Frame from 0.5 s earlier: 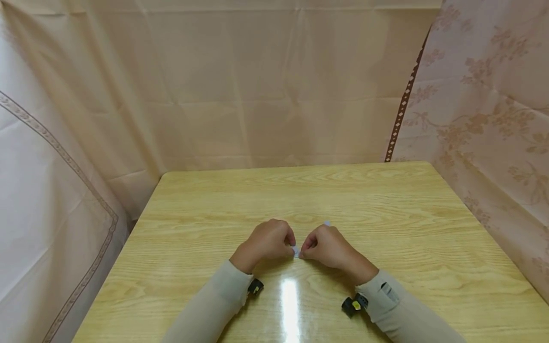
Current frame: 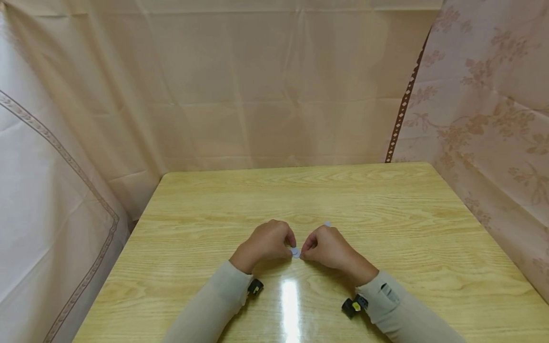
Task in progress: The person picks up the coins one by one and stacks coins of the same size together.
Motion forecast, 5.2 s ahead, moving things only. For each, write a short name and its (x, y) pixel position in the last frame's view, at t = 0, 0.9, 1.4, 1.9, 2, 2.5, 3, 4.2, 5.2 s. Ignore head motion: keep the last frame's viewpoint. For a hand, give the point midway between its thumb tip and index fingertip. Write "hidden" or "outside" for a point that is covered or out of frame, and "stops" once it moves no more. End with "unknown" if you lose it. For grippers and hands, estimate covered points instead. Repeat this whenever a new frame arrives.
left hand: (292, 251) (293, 253) (293, 253) (293, 252) (294, 252) (300, 248) (313, 235) (330, 224) (302, 240)
right hand: (303, 256) (302, 255) (302, 255) (305, 257) (307, 257) (327, 245) (346, 237) (338, 246) (336, 250)

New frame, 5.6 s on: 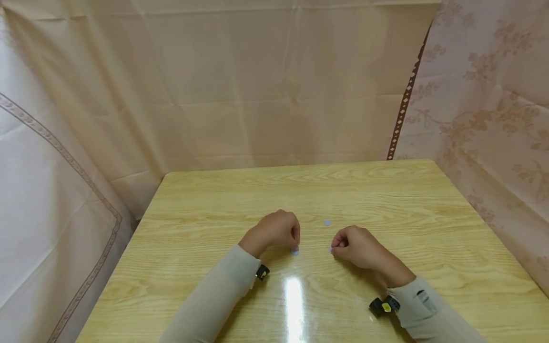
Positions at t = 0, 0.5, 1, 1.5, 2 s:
small silver coin: (328, 223) (328, 223) (328, 224) (327, 225) (332, 238)
left hand: (297, 248) (321, 221) (329, 226) (325, 227) (331, 240)

